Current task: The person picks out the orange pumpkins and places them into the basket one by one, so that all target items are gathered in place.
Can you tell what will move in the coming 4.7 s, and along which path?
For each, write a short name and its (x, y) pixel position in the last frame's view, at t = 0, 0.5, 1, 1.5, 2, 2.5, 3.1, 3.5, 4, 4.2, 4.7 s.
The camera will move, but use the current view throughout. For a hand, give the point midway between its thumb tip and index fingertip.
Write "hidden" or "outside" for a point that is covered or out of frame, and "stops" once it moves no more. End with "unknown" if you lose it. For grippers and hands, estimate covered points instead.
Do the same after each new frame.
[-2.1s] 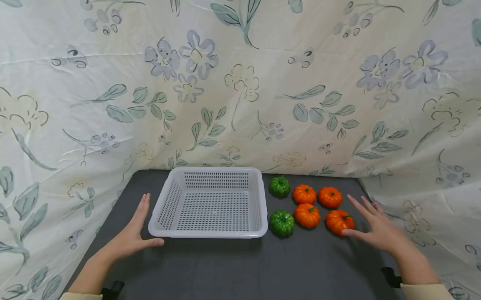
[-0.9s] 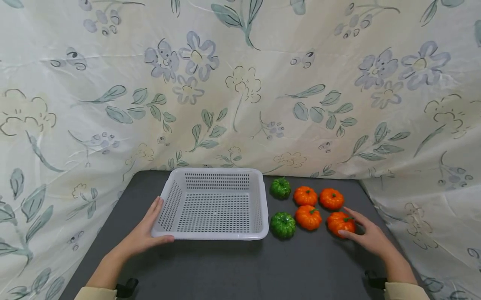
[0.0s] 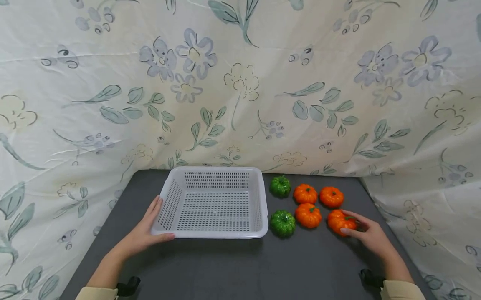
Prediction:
small orange pumpkin: (341, 223) (343, 220) (343, 215) (340, 214) (337, 211) (333, 209) (327, 205) (323, 203) (316, 200) (314, 200) (306, 197)
right hand: (344, 219) (346, 216) (345, 212) (342, 210) (341, 208) (337, 206) (329, 202) (326, 200) (319, 197) (317, 197) (307, 195)

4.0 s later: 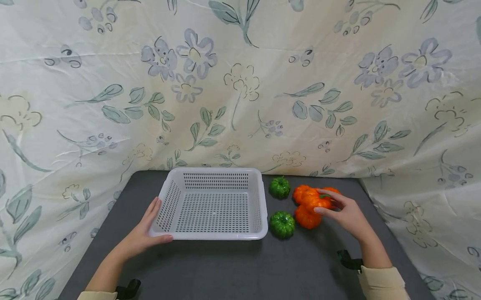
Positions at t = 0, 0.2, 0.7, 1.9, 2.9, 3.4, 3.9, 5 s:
small orange pumpkin: (316, 202) (313, 202) (305, 199) (282, 193) (266, 186) (257, 185) (249, 186) (231, 187)
right hand: (319, 199) (317, 199) (307, 197) (285, 192) (268, 185) (257, 185) (250, 185) (231, 186)

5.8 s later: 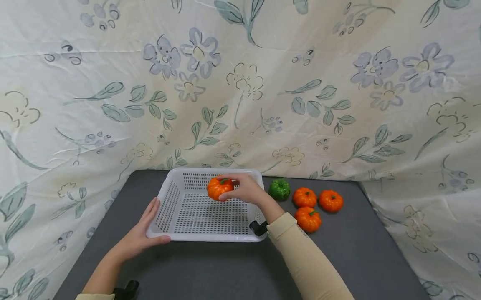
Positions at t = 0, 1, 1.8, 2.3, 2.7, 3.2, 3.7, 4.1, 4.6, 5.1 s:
small orange pumpkin: (220, 188) (208, 188) (205, 192) (205, 196) (204, 200) stops
right hand: (218, 188) (205, 188) (201, 192) (201, 196) (202, 200) (203, 196) (201, 189) (202, 185) (207, 182) (215, 179)

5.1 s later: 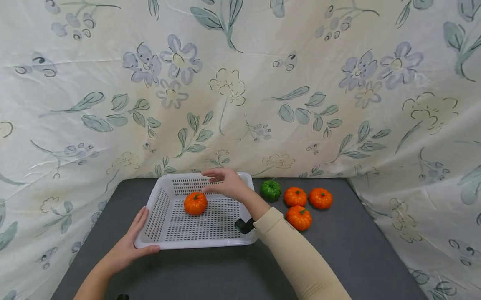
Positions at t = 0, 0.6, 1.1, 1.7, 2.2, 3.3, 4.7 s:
right hand: (203, 182) (211, 186) (221, 187) (237, 188) (249, 190) (275, 193) (319, 189)

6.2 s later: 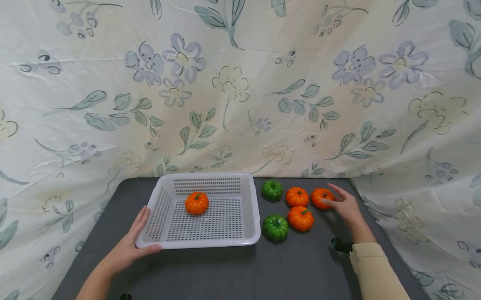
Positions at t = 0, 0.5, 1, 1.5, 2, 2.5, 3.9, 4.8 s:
small orange pumpkin: (322, 199) (322, 199) (323, 198) (325, 195) (322, 187) (316, 183) (289, 178) (270, 175)
right hand: (328, 192) (324, 195) (325, 196) (328, 193) (324, 185) (318, 181) (291, 178) (272, 176)

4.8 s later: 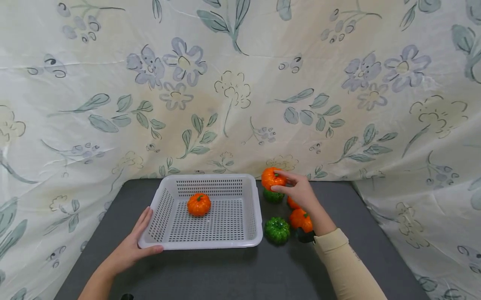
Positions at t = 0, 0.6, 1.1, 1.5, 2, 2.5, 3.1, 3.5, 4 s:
small orange pumpkin: (274, 179) (263, 179) (252, 177) (241, 180) (226, 180) (221, 185) (220, 200) (217, 202) (215, 207)
right hand: (274, 179) (263, 179) (253, 178) (242, 180) (226, 180) (219, 186) (218, 201) (217, 203) (214, 208)

